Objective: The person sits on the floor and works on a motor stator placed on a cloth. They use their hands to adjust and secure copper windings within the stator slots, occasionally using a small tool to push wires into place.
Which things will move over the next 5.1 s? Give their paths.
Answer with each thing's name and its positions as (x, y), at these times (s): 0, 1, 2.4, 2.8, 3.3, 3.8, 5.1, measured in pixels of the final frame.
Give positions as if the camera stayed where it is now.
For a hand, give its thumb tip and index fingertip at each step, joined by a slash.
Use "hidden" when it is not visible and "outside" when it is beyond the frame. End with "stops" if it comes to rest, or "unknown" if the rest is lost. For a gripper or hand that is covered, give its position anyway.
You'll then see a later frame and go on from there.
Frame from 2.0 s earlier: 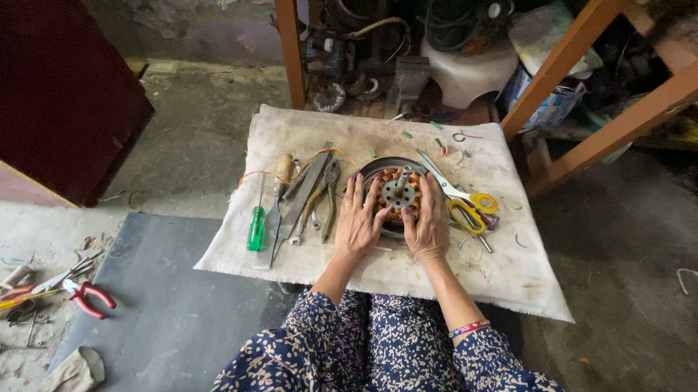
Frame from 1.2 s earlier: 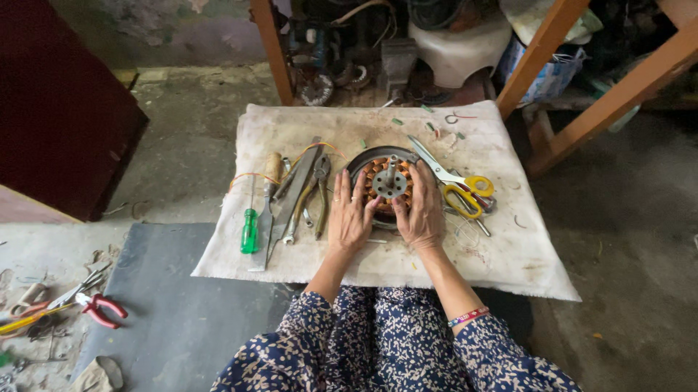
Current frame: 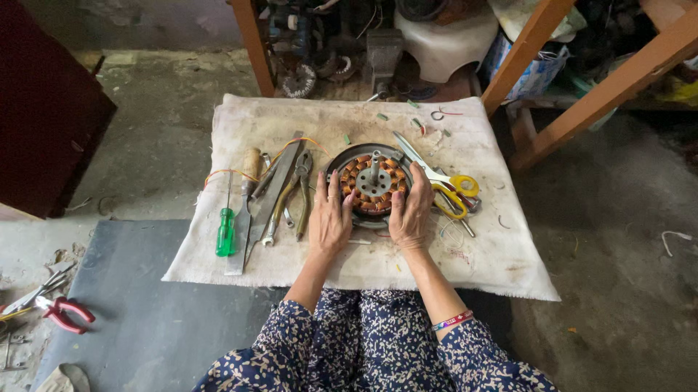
left hand: (351, 196)/(331, 170) (341, 195)/(321, 172) (335, 193)/(325, 176) stops
right hand: (397, 191)/(415, 165) (433, 181)/(428, 170) (442, 214)/(443, 205) (441, 202)/(441, 199) (446, 215)/(442, 208) (416, 227)/(420, 231) (436, 207)/(435, 200)

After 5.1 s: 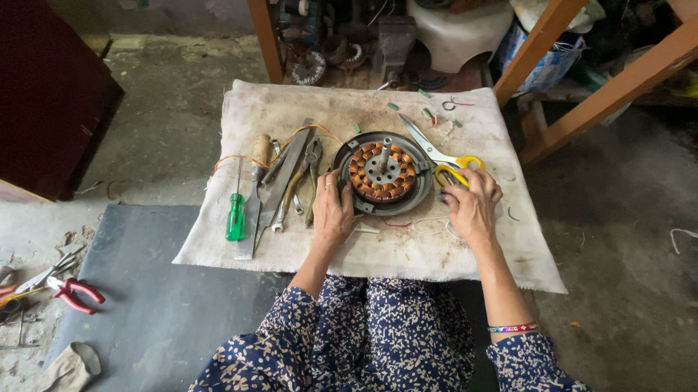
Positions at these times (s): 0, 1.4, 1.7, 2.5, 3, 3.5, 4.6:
left hand: (347, 184)/(338, 169) (346, 183)/(341, 173) (333, 185)/(330, 171) (403, 214)/(387, 186) (377, 209)/(360, 190) (381, 191)/(377, 187) (344, 197)/(345, 196)
right hand: (448, 199)/(446, 192) (441, 204)/(443, 199) (450, 189)/(454, 185) (433, 191)/(439, 190) stops

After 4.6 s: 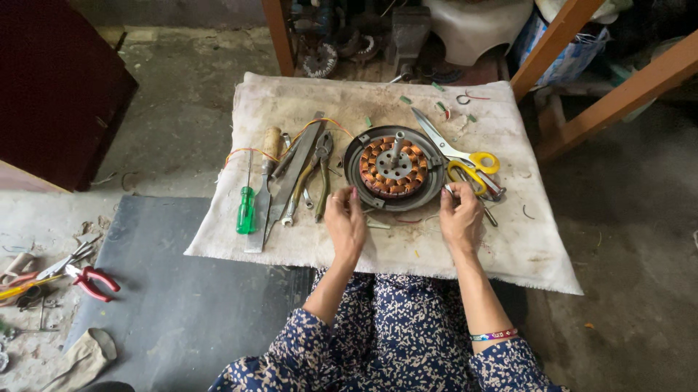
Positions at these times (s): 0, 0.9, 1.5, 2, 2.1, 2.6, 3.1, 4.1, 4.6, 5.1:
motor stator with copper windings in round metal housing: (394, 168) (394, 168) (394, 168) (394, 167) (395, 168) (397, 168) (426, 179) stops
small razor blade: (449, 189) (449, 190) (449, 190) (455, 189) (457, 191) (465, 193) (490, 180) (498, 185) (499, 184) (504, 186)
left hand: (353, 191)/(354, 190) (368, 204)/(359, 193) (359, 203)/(351, 192) (354, 188)/(343, 182) (356, 189)/(344, 181) (371, 200)/(359, 171) (401, 212)/(392, 180) (408, 213)/(391, 194) (404, 213)/(387, 193) (395, 207)/(405, 203)
right hand: (445, 191)/(449, 188) (445, 190)/(451, 188) (444, 190)/(450, 189) (450, 189)/(464, 182) (451, 190)/(468, 180) (458, 191)/(470, 186) (486, 181)/(493, 180) (495, 182)/(506, 176) (495, 183)/(507, 175) (501, 184)/(513, 179)

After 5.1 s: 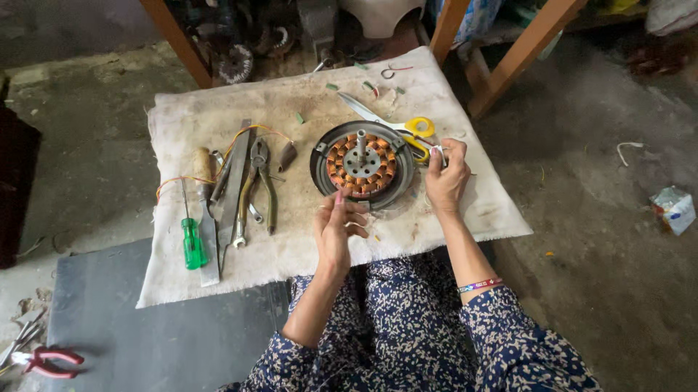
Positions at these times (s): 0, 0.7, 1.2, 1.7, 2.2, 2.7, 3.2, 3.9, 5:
small razor blade: (438, 151) (434, 153) (438, 152) (376, 174) (367, 175) (360, 181) (357, 184) (370, 171) (356, 184)
left hand: (339, 199)/(349, 192) (369, 181)/(361, 184) (358, 189)/(360, 193) (315, 201)/(354, 180) (319, 199)/(363, 180) (315, 202)/(364, 185) (314, 204)/(365, 188) (309, 208)/(353, 189) (312, 205)/(362, 191)
right hand: (435, 151)/(445, 143) (430, 152)/(439, 145) (434, 152)/(446, 143) (378, 180)/(381, 164) (370, 180)/(373, 166) (364, 185)/(363, 174) (361, 188)/(358, 176) (375, 176)/(376, 164) (361, 188)/(359, 177)

